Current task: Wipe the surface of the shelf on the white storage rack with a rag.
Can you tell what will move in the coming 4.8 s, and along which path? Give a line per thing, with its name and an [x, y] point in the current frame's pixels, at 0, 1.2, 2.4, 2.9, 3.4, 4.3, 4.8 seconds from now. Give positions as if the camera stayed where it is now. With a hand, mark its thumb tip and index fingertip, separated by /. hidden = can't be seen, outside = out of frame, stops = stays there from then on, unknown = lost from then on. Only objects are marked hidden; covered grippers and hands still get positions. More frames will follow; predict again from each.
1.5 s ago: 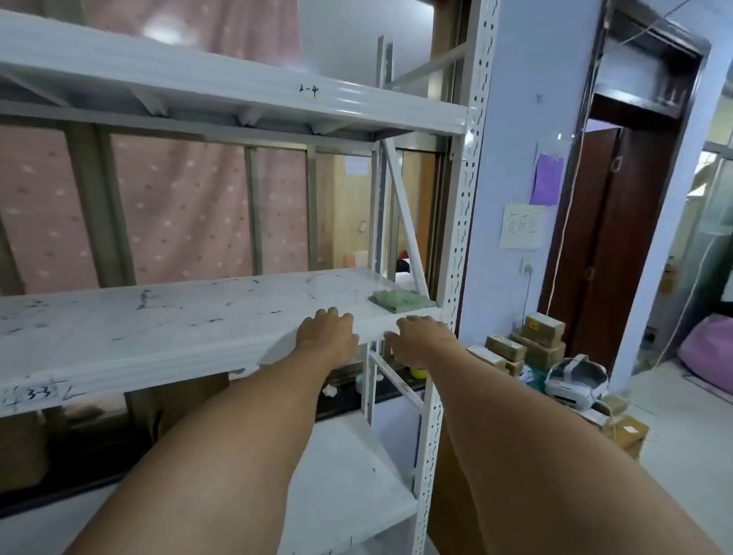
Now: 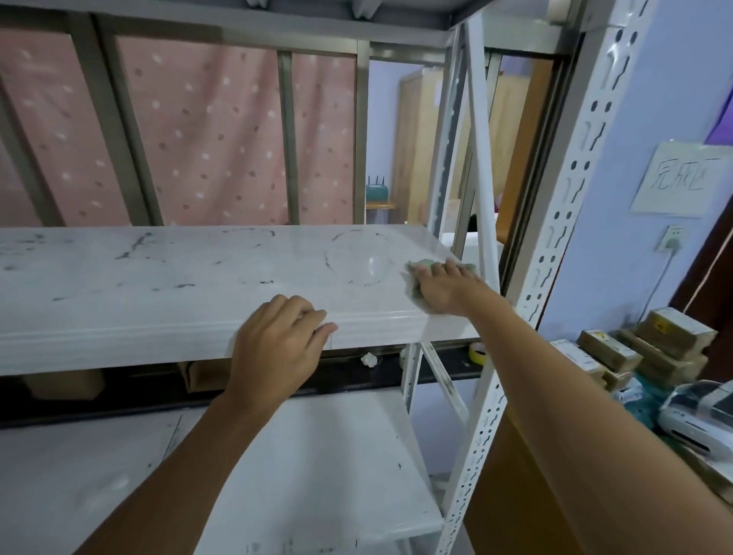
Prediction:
green rag: [433, 276] [413, 277] [354, 232] [321, 251] [316, 291] [408, 268] [339, 287]
right hand: [418, 263]/[432, 259] [429, 282]/[431, 264] [357, 225]/[361, 227] [331, 256]/[324, 249] [334, 295]/[314, 284] [416, 265]/[415, 255] [345, 291]/[349, 272]

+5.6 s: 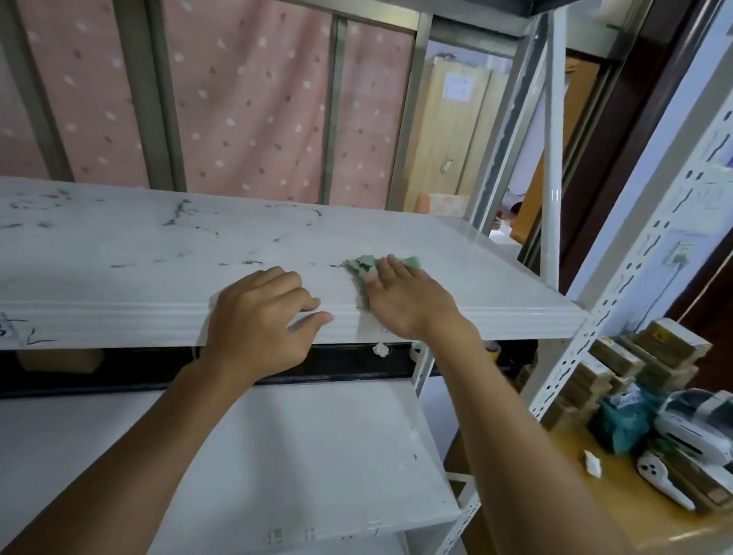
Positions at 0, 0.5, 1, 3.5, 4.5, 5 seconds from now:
green rag: [371, 269] [371, 274] [300, 259] [271, 241] [314, 271] [265, 275]
left hand: [327, 303]/[305, 304] [327, 302]/[305, 302] [268, 301]/[251, 302] [268, 300]/[250, 310] [227, 299]/[217, 315] [193, 297]/[190, 314]
right hand: [366, 272]/[377, 257] [378, 274]/[385, 258] [299, 265]/[311, 252] [278, 240]/[265, 230] [306, 274]/[323, 256] [270, 280]/[289, 256]

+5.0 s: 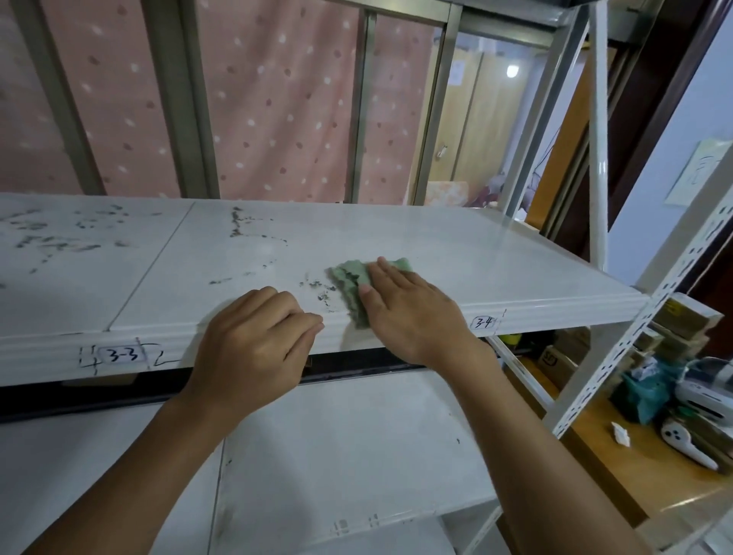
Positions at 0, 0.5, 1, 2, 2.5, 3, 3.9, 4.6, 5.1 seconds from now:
green rag: [356, 281] [360, 262] [329, 273] [233, 212] [229, 228] [225, 247] [254, 246] [223, 279] [232, 237]
left hand: [307, 309]/[302, 325] [270, 317]/[260, 319] [271, 312]/[258, 320] [273, 311]/[258, 326] [271, 312]/[258, 327] [271, 314]/[260, 325] [270, 312]/[258, 324] [254, 318]/[253, 317] [254, 314]/[254, 323]
right hand: [368, 286]/[373, 261] [360, 268]/[369, 253] [347, 277]/[346, 254] [240, 213]/[234, 207] unknown

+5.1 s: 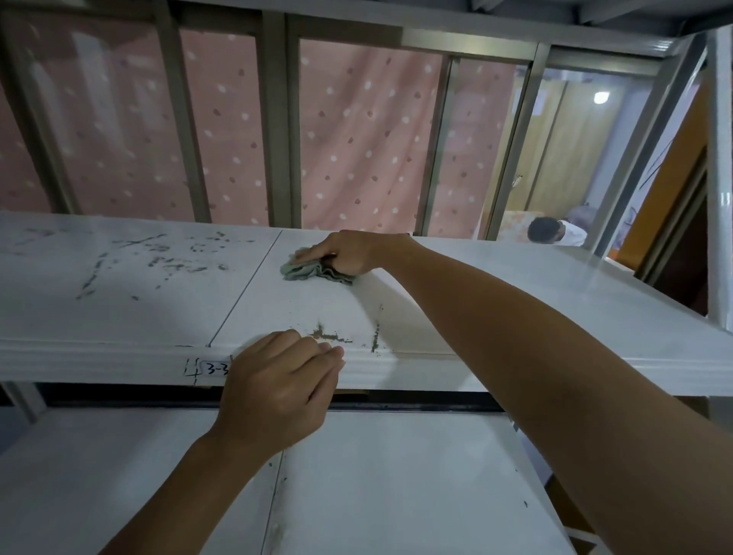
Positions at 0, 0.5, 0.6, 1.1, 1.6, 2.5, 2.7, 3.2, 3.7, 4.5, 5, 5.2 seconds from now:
green rag: [312, 267] [371, 282] [368, 282] [376, 309] [289, 315] [422, 327] [569, 317] [687, 328] [472, 314] [336, 342] [612, 275] [559, 266]
left hand: [330, 345]/[329, 353] [311, 348]/[308, 351] [279, 348]/[266, 343] [231, 345]/[221, 339] [216, 340]/[218, 346] [336, 342]/[329, 354] [414, 346]/[403, 359] [533, 342]/[523, 357] [416, 349]/[403, 356] [264, 341]/[249, 334] [443, 343]/[429, 347] [440, 341]/[425, 349]
right hand: [340, 259]/[299, 262] [373, 264]/[378, 283] [376, 282]/[370, 274] [392, 326]/[393, 313] [292, 326]/[294, 298] [444, 334]/[422, 300] [588, 330]/[556, 303] [723, 329]/[704, 335] [491, 318]/[482, 320] [360, 341]/[320, 321] [630, 277]/[620, 281] [567, 263]/[566, 267]

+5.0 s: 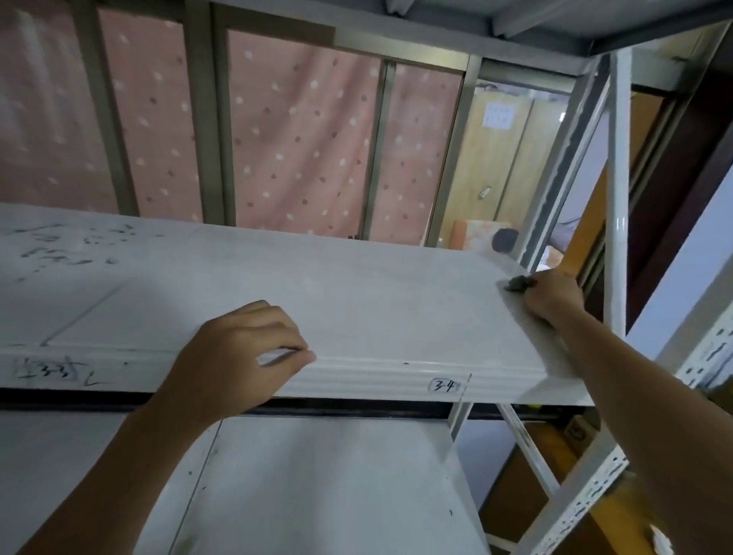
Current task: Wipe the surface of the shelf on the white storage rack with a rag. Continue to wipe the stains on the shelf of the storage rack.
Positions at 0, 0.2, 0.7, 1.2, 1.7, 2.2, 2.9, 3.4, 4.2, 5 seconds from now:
green rag: [521, 284] [475, 273] [242, 329] [281, 244] [146, 280] [208, 363] [496, 396] [577, 325] [501, 261] [535, 345]
left hand: [310, 347]/[301, 351] [307, 345]/[296, 353] [236, 343]/[217, 351] [189, 342]/[167, 356] [169, 335]/[156, 350] [172, 348]/[177, 328] [477, 372]/[484, 351] [507, 381]/[495, 373] [495, 369]/[465, 372] [493, 374]/[465, 372]
right hand: [536, 286]/[530, 290] [480, 271]/[483, 275] [282, 327]/[243, 317] [291, 246]/[284, 243] [168, 277]/[141, 270] [218, 343]/[187, 341] [516, 378]/[486, 383] [589, 317]/[569, 301] [513, 269]/[503, 264] [545, 346]/[517, 330]

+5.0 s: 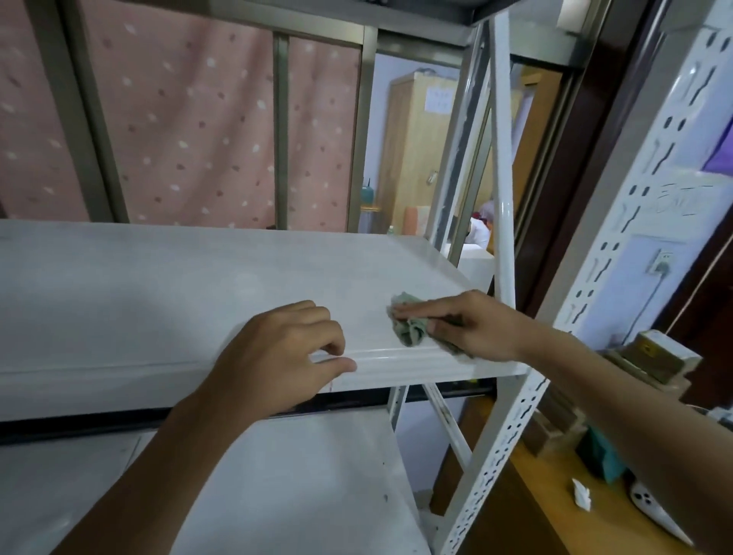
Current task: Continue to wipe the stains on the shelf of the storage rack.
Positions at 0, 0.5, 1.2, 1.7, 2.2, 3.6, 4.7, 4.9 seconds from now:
green rag: [413, 323] [458, 346] [291, 355] outside outside outside outside outside
left hand: [353, 359]/[330, 360] [348, 357]/[330, 363] [184, 360]/[179, 371] outside outside outside outside outside
right hand: [424, 323]/[395, 310] [457, 343]/[436, 323] [298, 354]/[269, 337] outside outside outside outside outside

